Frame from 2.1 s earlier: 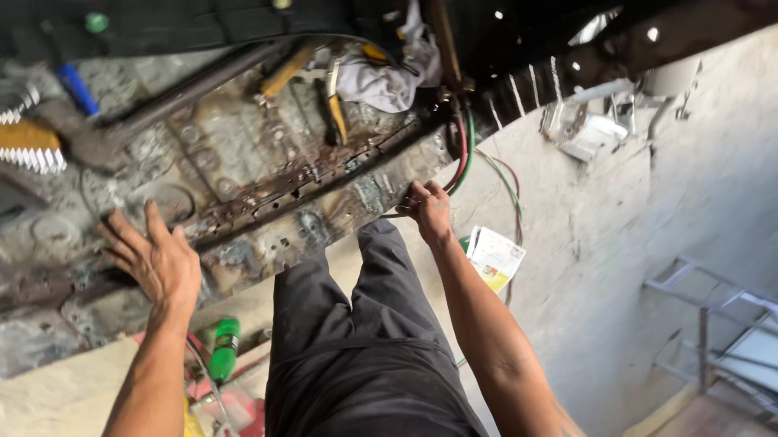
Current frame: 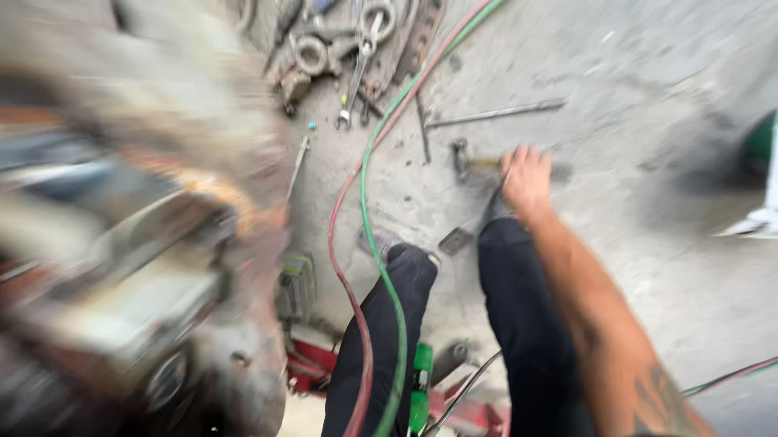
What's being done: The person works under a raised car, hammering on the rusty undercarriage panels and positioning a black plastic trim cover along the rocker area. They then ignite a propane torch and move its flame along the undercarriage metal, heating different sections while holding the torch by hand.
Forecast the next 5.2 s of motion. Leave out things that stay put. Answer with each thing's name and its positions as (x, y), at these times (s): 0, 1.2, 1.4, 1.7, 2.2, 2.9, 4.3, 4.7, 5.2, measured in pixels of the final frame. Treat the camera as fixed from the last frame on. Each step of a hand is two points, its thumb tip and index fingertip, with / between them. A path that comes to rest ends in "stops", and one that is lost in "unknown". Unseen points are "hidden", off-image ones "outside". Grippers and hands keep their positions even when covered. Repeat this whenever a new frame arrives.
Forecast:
yellow-handled claw hammer: (489, 163) outside (329, 407) (326, 383) (385, 317) (404, 279) (338, 419) (316, 399) (321, 331)
right hand: (503, 166)/(505, 158) outside outside/(328, 409) (405, 428)/(339, 376) (469, 363)/(402, 320) (425, 274)/(376, 217) outside/(361, 345) (395, 435)/(353, 344) (417, 388)/(381, 293)

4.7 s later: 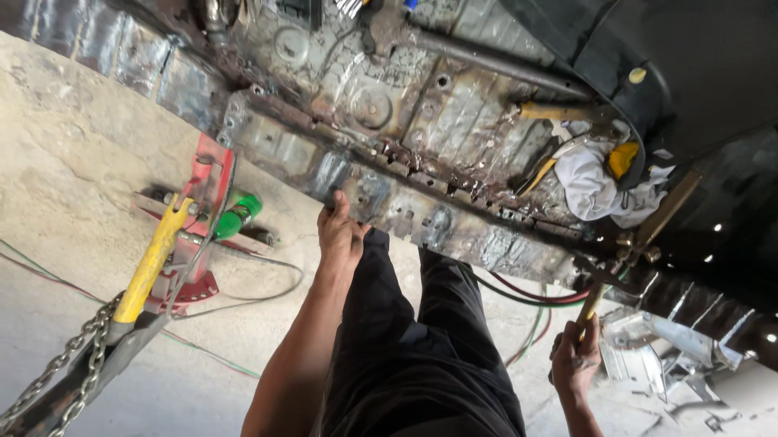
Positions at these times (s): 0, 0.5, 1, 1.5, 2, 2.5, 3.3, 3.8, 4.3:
yellow-handled claw hammer: (587, 311) (592, 304) (600, 309) (602, 299) (337, 132) (318, 98) (297, 119) (291, 109) (302, 113)
left hand: (338, 192)/(346, 195) (343, 195)/(341, 212) (344, 127)/(343, 123) (358, 129)/(353, 127) (371, 142)/(367, 136) (368, 139)/(364, 132) (372, 132)/(370, 125) (375, 142)/(371, 137) (372, 137)/(366, 131)
right hand: (570, 324)/(584, 309) (570, 321)/(583, 306) (582, 324)/(593, 311) (580, 291)/(587, 273) (383, 151)/(355, 125) (348, 102)/(310, 79) (345, 121)/(294, 103) (340, 117)/(293, 94) (333, 126)/(317, 82)

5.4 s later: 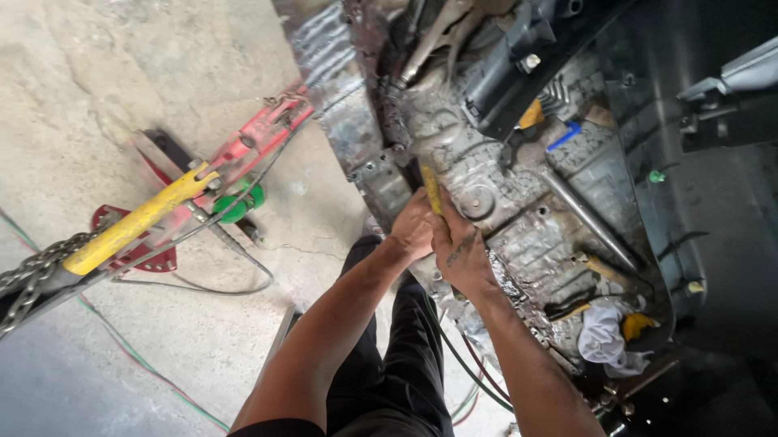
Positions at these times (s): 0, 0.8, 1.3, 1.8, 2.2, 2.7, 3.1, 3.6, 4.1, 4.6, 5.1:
yellow-handled claw hammer: (433, 192) (460, 196) (439, 217) (429, 210) (415, 204) (412, 193) (407, 195) (423, 183) (438, 171) (424, 170) (431, 181)
left hand: (450, 223)/(451, 213) (399, 199)/(397, 200) (403, 197)/(401, 192) (395, 199)/(394, 195) (391, 200)/(388, 197) (382, 202)/(377, 197) (363, 176)/(346, 170) (353, 171)/(342, 160) (355, 171)/(343, 165) (371, 164)/(350, 166) (376, 160)/(359, 162)
right hand: (437, 223)/(438, 199) (452, 230)/(467, 197) (434, 244)/(447, 215) (435, 238)/(458, 207) (428, 236)/(441, 205) (417, 232)/(429, 196) (410, 233)/(425, 197) (432, 213)/(437, 181) (435, 205)/(447, 170) (432, 193)/(438, 171) (436, 206)/(438, 179)

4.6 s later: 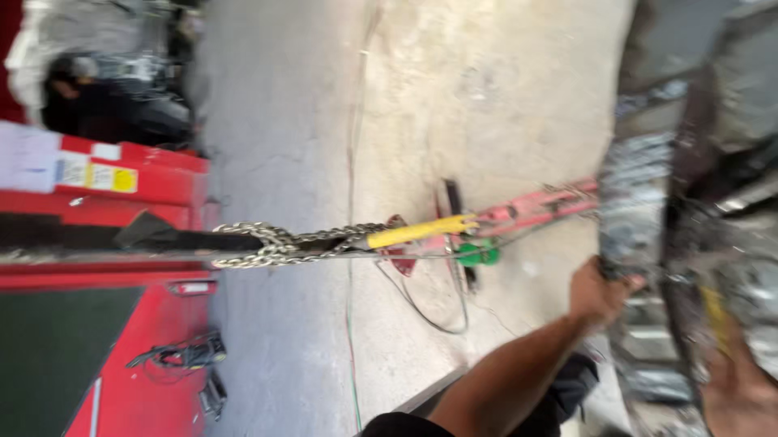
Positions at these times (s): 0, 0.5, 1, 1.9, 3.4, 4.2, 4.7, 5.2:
yellow-handled claw hammer: (717, 318) (723, 337) (714, 304) (717, 306) (710, 331) outside outside outside
left hand: (642, 279)/(615, 271) (651, 278)/(627, 272) (651, 279)/(628, 273) (653, 267)/(631, 256) (645, 272)/(627, 262) (615, 302)/(633, 274) (600, 399)/(699, 423) (612, 385)/(689, 394)
right hand: (717, 351)/(742, 330) (715, 371)/(738, 341) (711, 353)/(735, 325) (712, 332)/(740, 305) (718, 365)/(746, 330) outside outside outside

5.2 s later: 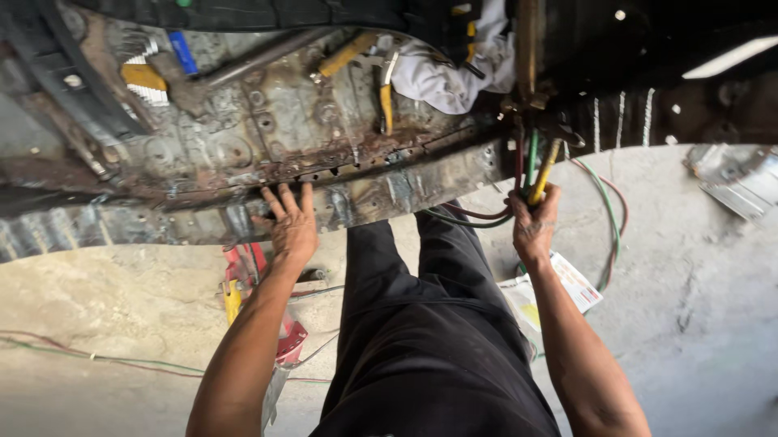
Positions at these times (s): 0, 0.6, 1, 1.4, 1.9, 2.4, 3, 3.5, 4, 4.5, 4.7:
yellow-handled claw hammer: (542, 180) (551, 208) (518, 221) (497, 198) (505, 185) (522, 179) (526, 171) (522, 167) (500, 184) (504, 194) (499, 191)
left hand: (305, 230)/(302, 184) (323, 239)/(302, 179) (301, 234)/(299, 179) (301, 230)/(302, 176) (321, 226)/(314, 174) (297, 220)/(283, 188) (298, 218)/(288, 185) (287, 207)/(275, 176) (276, 193)/(265, 188) stops
right hand: (515, 195)/(532, 187) (534, 222)/(545, 214) (511, 244)/(523, 227) (503, 234)/(507, 201) (519, 224)/(519, 186) (531, 218)/(531, 181) (532, 209)/(534, 171) (532, 205)/(531, 170) (513, 218)/(504, 182) stops

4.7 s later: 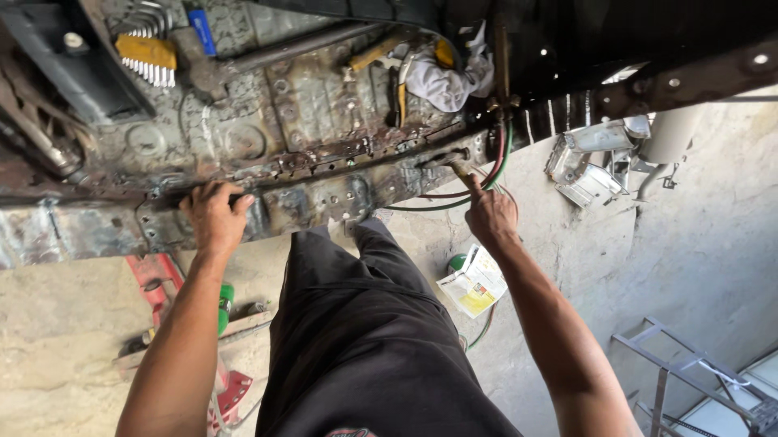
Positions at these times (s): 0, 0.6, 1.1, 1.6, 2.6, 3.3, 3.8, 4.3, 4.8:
yellow-handled claw hammer: (469, 180) (454, 180) (448, 192) (453, 192) (452, 187) (455, 187) (455, 185) stops
left hand: (251, 199)/(240, 192) (314, 195)/(309, 173) (381, 175)/(373, 158) (377, 176)/(370, 161) (364, 197)/(351, 170) (290, 225)/(283, 197) (289, 232)/(288, 201) (286, 230)/(289, 205) (293, 228)/(294, 202)
right hand: (482, 202)/(473, 171) (468, 214)/(463, 180) (464, 223)/(460, 189) (460, 224)/(464, 186) (464, 216)/(462, 182) (471, 214)/(465, 180) stops

